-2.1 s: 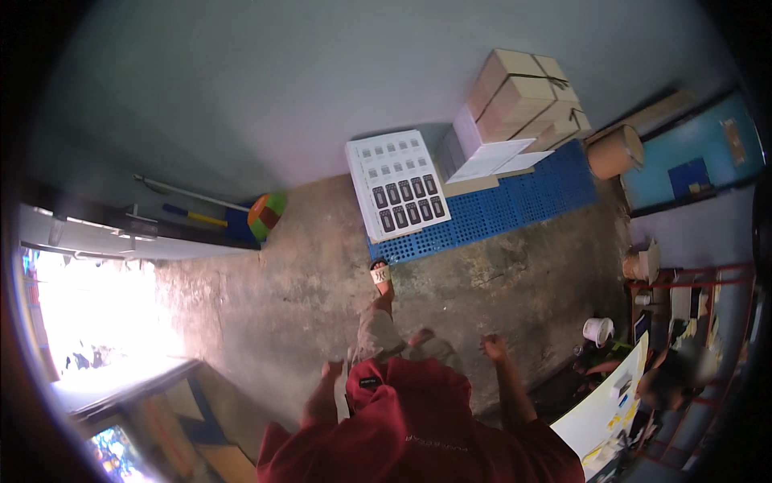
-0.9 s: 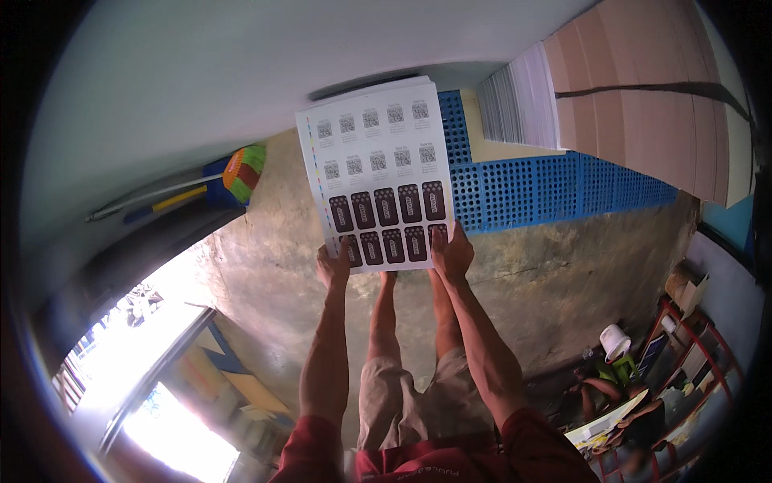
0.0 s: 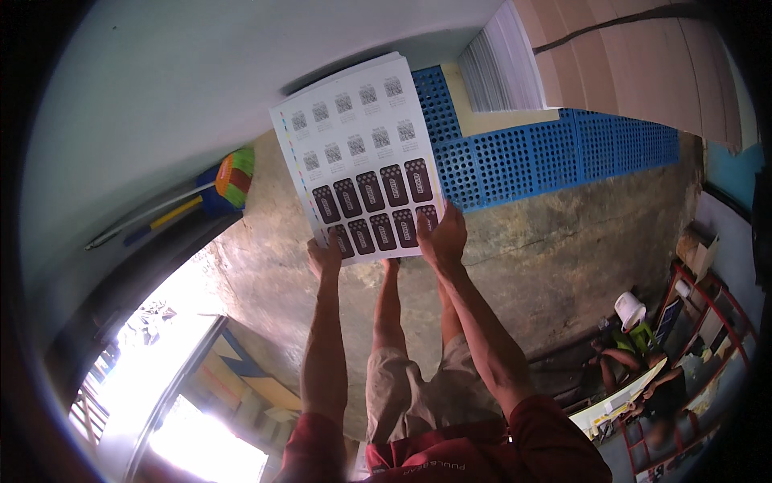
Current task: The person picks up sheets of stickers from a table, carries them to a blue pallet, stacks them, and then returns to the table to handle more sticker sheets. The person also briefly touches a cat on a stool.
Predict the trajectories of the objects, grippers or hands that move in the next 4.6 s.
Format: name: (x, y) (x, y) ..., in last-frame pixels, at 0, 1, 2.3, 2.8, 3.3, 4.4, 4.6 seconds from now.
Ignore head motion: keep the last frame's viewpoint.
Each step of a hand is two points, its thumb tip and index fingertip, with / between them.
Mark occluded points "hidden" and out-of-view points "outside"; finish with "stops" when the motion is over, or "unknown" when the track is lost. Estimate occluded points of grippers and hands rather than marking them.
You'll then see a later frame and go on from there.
stack of large printed sticker sheets: (359, 163) (405, 252) (466, 481) (494, 482) stops
small glossy QR code sheet: hidden (525, 452) (525, 452) (525, 452) (525, 452) (528, 431) (530, 431)
left hand: (335, 229)/(320, 238) (341, 282)/(337, 276) (487, 472)/(492, 466) (505, 473)/(509, 467) (508, 475)/(517, 469) (506, 479)/(505, 471) (504, 480)/(504, 472)
right hand: (421, 215)/(446, 200) (448, 303)/(451, 291) outside/(439, 481) outside (492, 475)/(500, 472) (510, 435)/(506, 437) (511, 434)/(507, 436)

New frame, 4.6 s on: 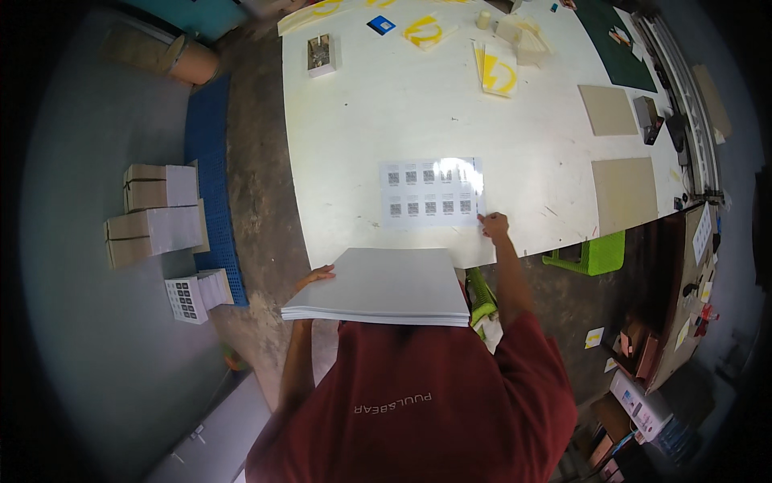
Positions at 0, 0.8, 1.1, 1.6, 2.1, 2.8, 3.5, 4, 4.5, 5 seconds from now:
stack of large printed sticker sheets: (380, 287) (386, 294) (386, 294) (387, 298) (388, 295) (377, 190) (387, 232) (389, 210) (396, 240) (408, 223)
small glossy QR code sheet: (431, 192) (574, 209) stops
left hand: (325, 286)/(333, 277) (293, 270)/(306, 251) (266, 262)/(303, 238) (291, 258)/(322, 246) (333, 245)/(344, 274) (319, 158)/(319, 150) (343, 238)/(321, 198) (345, 223)/(332, 214) (352, 238)/(347, 233) (375, 238)/(368, 231)
right hand: (477, 216)/(485, 222) (491, 255)/(474, 239) (493, 272)/(466, 242) (480, 264)/(445, 252) (449, 249)/(438, 270) (446, 153)/(459, 137) (438, 224)/(447, 191) (433, 217)/(440, 207) (440, 234)/(444, 227) (446, 233)/(454, 225)

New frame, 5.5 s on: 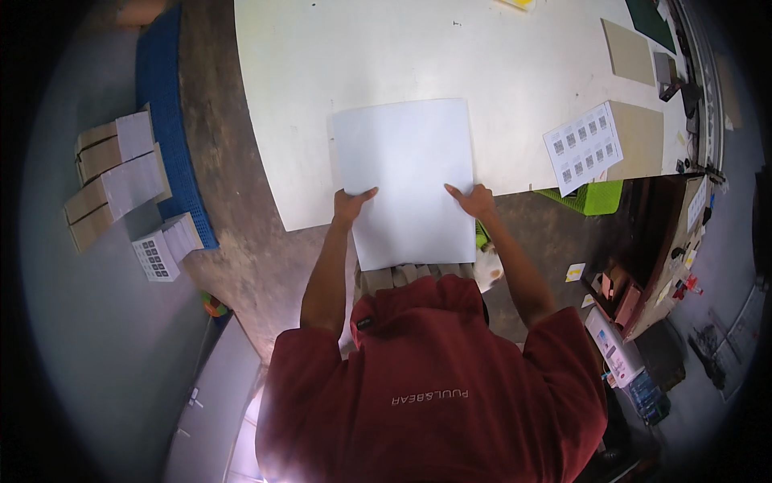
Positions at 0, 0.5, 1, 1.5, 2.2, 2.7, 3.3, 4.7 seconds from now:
stack of large printed sticker sheets: (408, 184) (406, 186) (406, 180) (408, 185) (408, 147) (406, 148) (404, 142) (403, 134)
left hand: (375, 192)/(365, 189) (376, 193)/(366, 190) (344, 223)/(332, 206) (362, 229)/(368, 205) (357, 166)/(343, 163) (353, 162)/(333, 153) (359, 162)/(338, 152) (376, 150)/(350, 137)
right hand: (450, 192)/(472, 196) (477, 210)/(467, 193) (469, 208)/(460, 194) (471, 207)/(462, 194) (461, 160)/(468, 154) (460, 165)/(469, 157) (425, 163)/(445, 139) (416, 151)/(425, 123)

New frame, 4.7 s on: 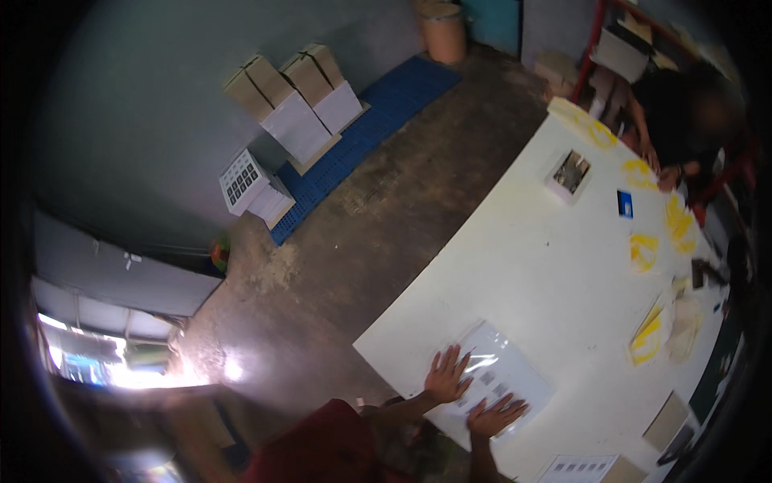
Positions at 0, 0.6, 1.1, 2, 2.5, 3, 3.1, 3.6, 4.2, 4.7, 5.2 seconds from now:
left hand: (468, 370)/(466, 345) (476, 386)/(478, 365) (468, 381)/(473, 357) (457, 378)/(462, 355) (461, 375)/(465, 351) (478, 378)/(479, 353) (479, 378)/(478, 353) (469, 357)/(465, 333) (484, 374)/(481, 354) (491, 377)/(488, 356) (491, 381)/(490, 360)
right hand: (488, 396)/(514, 389) (490, 398)/(517, 390) (490, 396)/(517, 389) (464, 393)/(491, 386) (480, 407)/(503, 395) (484, 392)/(505, 386) (481, 388)/(501, 385) (481, 382)/(501, 379) (489, 402)/(508, 390) (496, 391)/(509, 387) (491, 390)/(509, 385)

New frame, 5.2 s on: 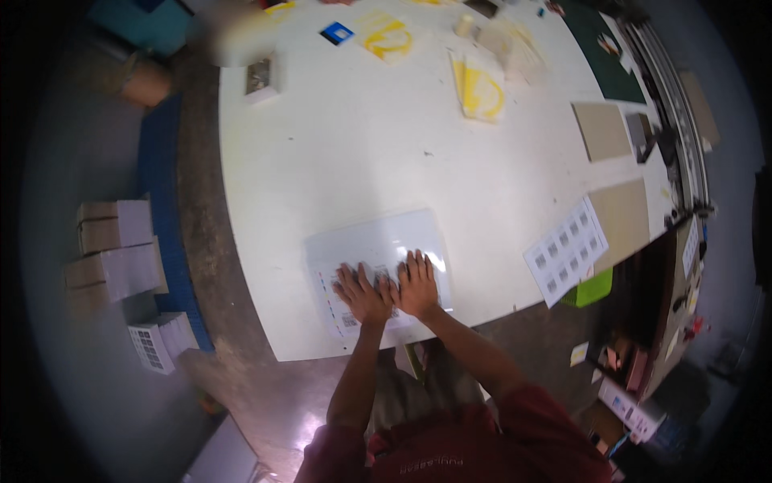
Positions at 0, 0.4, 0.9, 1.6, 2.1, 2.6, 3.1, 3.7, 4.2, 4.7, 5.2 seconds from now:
stack of large printed sticker sheets: (380, 274) (375, 275) (377, 275) (376, 276) (375, 277) (375, 277) (378, 277) (393, 313) (387, 311) (392, 319) (398, 313)
left hand: (382, 280)/(358, 267) (376, 288)/(352, 275) (338, 286)/(309, 276) (346, 284)/(323, 273) (355, 310)/(331, 295) (357, 308)/(333, 292) (336, 296)/(311, 282) (344, 359)/(341, 344) (337, 366)/(333, 348) (343, 370)/(316, 352) (342, 371)/(324, 343)
right hand: (393, 284)/(403, 264) (393, 283)/(404, 264) (381, 284)/(394, 263) (401, 280)/(412, 255) (410, 301)/(423, 271) (409, 304)/(421, 275) (429, 269)/(448, 246) (457, 337)/(455, 318) (430, 280)/(444, 264) (441, 312)/(442, 300) (455, 318)/(439, 305)

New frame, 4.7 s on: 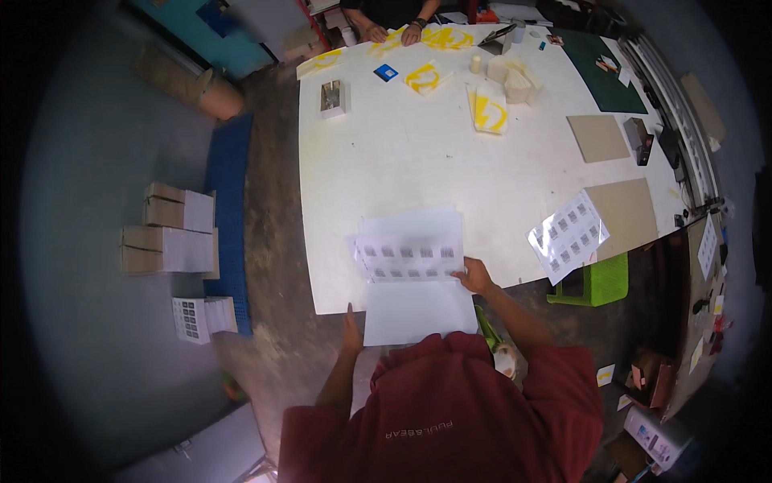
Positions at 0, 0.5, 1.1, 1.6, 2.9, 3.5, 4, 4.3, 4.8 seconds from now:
stack of large printed sticker sheets: (414, 280) (420, 277) (410, 261) (414, 254) (442, 258) (459, 247) (459, 266) (483, 243) (570, 236)
left hand: (368, 327)/(349, 306) (367, 327)/(357, 297) (362, 302)/(349, 278) (407, 294)/(411, 278) (412, 241)/(410, 239) (392, 268)/(386, 254) (393, 271)/(383, 249) (428, 242)/(421, 235) (521, 232)/(520, 229)
right hand: (453, 275)/(454, 266) (467, 287)/(453, 274) (464, 294)/(456, 278) (451, 285)/(446, 273) (480, 251)/(478, 241) (512, 273)/(516, 263) (520, 286)/(522, 268) (541, 257)/(545, 249) (623, 238)/(629, 237)

